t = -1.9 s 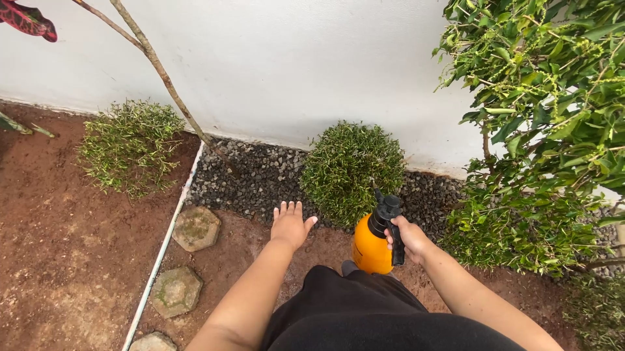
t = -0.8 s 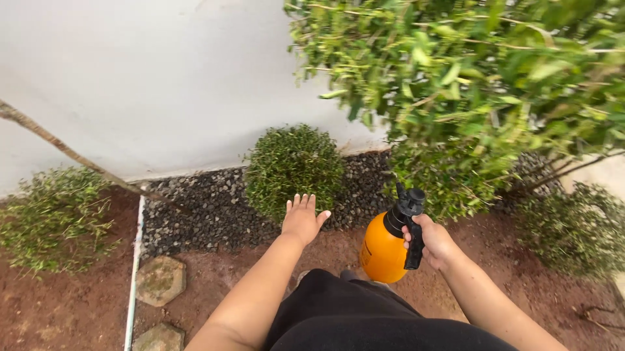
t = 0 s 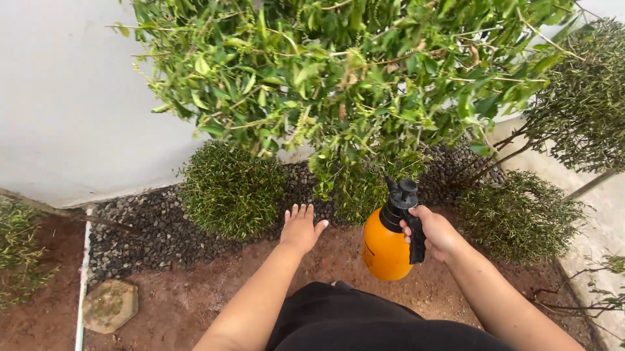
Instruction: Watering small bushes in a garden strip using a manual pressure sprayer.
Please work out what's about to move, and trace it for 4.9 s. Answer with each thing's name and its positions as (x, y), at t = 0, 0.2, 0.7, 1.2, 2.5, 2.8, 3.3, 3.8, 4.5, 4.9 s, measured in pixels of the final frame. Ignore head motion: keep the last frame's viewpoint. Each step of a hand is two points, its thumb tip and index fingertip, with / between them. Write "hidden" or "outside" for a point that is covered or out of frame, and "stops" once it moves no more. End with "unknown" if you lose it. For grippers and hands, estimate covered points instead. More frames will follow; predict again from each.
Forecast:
orange pressure sprayer with black pump head: (393, 234) (397, 239) (411, 236) (413, 246) (418, 254) (417, 257) (415, 251) stops
left hand: (326, 221)/(310, 204) (331, 218)/(314, 201) (354, 209)/(335, 191) (417, 196)/(413, 195) (426, 212)/(428, 210) (437, 222)/(434, 208) (380, 207)/(372, 200) (363, 205)/(354, 200) (357, 208)/(345, 196) (352, 210)/(339, 197)
right hand: (413, 211)/(405, 221) (420, 214)/(411, 225) (428, 215)/(420, 226) (427, 227)/(420, 241) (437, 227)/(426, 246) (439, 241)/(428, 250) (434, 239)/(424, 250) (431, 237)/(421, 247) stops

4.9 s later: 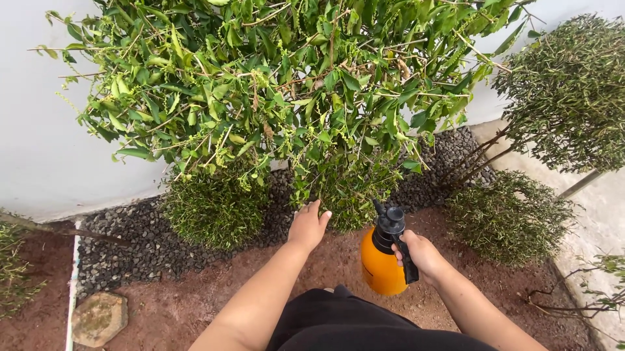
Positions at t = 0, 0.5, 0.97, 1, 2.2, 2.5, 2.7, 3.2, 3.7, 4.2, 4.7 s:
orange pressure sprayer with black pump head: (387, 252) (381, 262) (383, 262) (384, 263) (389, 275) (390, 276) (387, 274) (388, 270) (394, 264) (381, 247) (363, 247)
left hand: (328, 212)/(316, 199) (331, 212)/(320, 199) (331, 213)/(319, 200) (331, 213)/(319, 200) (333, 214)/(322, 201) (331, 214)/(321, 201) (330, 213)/(318, 201) (330, 214)/(320, 201) (333, 214)/(321, 201) (339, 207)/(329, 192) (319, 210)/(309, 197)
right hand: (402, 235)/(395, 248) (395, 245)/(389, 260) (398, 244)/(391, 261) (399, 243)/(392, 261) (397, 255)/(393, 271) (396, 257)/(394, 274) (393, 256)/(392, 272) (398, 249)/(393, 267) (405, 242)/(400, 261) (400, 231)/(390, 245) (376, 228)/(370, 243)

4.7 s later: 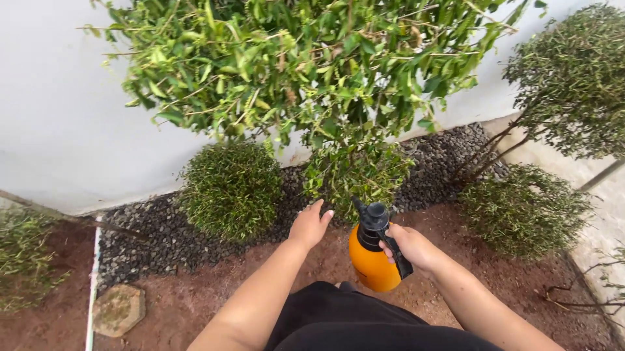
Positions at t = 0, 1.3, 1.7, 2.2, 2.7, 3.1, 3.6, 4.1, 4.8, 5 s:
orange pressure sprayer with black pump head: (376, 249) (306, 244) (294, 253) (266, 261) (280, 264) (291, 262) (292, 253) (289, 253) (293, 247) (298, 237)
left hand: (331, 212)/(320, 199) (241, 242)/(229, 231) (229, 248)/(218, 237) (196, 274)/(184, 265) (203, 272)/(190, 262) (206, 268)/(184, 252) (204, 267)/(182, 251) (204, 268)/(183, 252) (206, 276)/(186, 261) (212, 286)/(193, 270)
right hand: (389, 229)/(383, 245) (314, 218)/(310, 233) (302, 225)/(299, 241) (274, 231)/(271, 246) (284, 233)/(282, 247) (298, 232)/(294, 243) (299, 227)/(296, 237) (294, 225)/(291, 236) (306, 219)/(300, 230) (315, 213)/(308, 223)

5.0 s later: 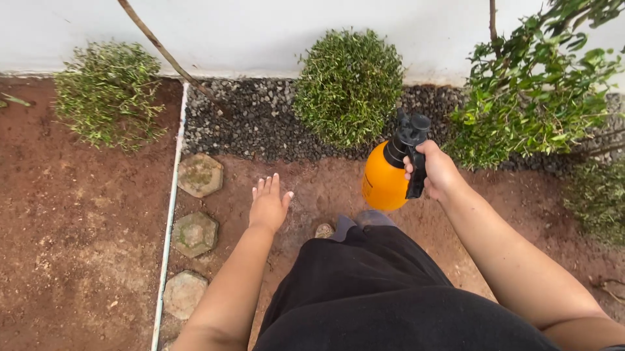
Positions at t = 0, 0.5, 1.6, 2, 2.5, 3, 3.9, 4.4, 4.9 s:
orange pressure sprayer with black pump head: (394, 167) (399, 168) (386, 182) (381, 185) (369, 191) stops
right hand: (420, 146)/(409, 154) (430, 142)/(422, 146) (404, 164)/(400, 175) (398, 170)/(392, 182) (387, 183)/(377, 192) (381, 176)/(374, 184) stops

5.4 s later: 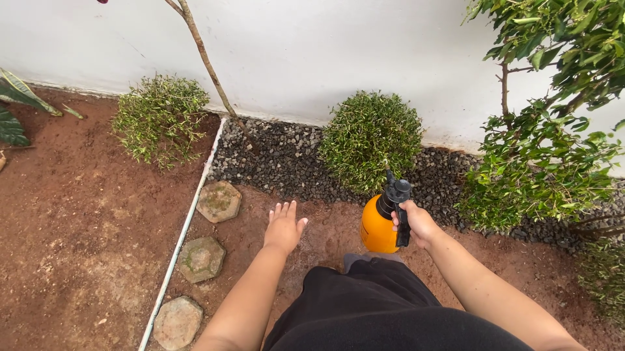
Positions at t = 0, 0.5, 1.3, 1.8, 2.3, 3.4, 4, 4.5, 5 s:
left hand: (305, 217)/(292, 199) (307, 218)/(294, 200) (306, 217)/(293, 198) (307, 218)/(294, 199) (311, 217)/(299, 199) (375, 195)/(369, 186) (413, 157)/(414, 162) (393, 200)/(379, 204) (348, 202)/(334, 200)
right hand: (401, 204)/(394, 214) (397, 210)/(389, 219) (396, 206)/(389, 216) (399, 207)/(392, 216) (403, 207)/(395, 216) (391, 215)/(384, 225) (398, 213)/(391, 223) (398, 221)/(389, 232) (400, 216)/(392, 225)

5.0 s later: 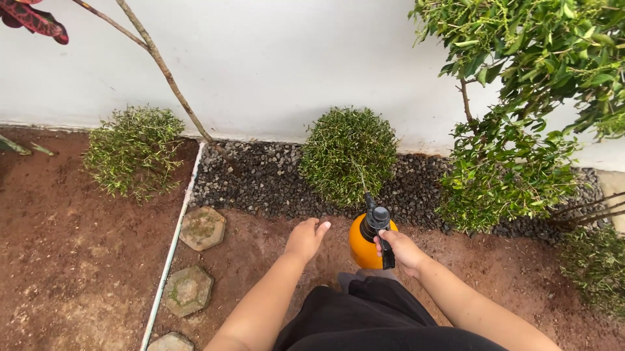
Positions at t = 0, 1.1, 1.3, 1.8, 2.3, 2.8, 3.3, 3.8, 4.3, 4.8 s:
left hand: (328, 222)/(316, 220) (304, 228)/(286, 208) (302, 228)/(284, 209) (302, 228)/(284, 210) (302, 228)/(283, 210) (305, 229)/(287, 209) (300, 229)/(282, 211) stops
right hand: (381, 231)/(374, 240) (385, 225)/(379, 233) (383, 226)/(377, 235) (374, 227)/(370, 237) (384, 219)/(378, 229) (396, 219)/(389, 228) (378, 221)/(374, 232) (368, 226)/(364, 238) (376, 229)/(372, 240) (380, 227)/(375, 237)

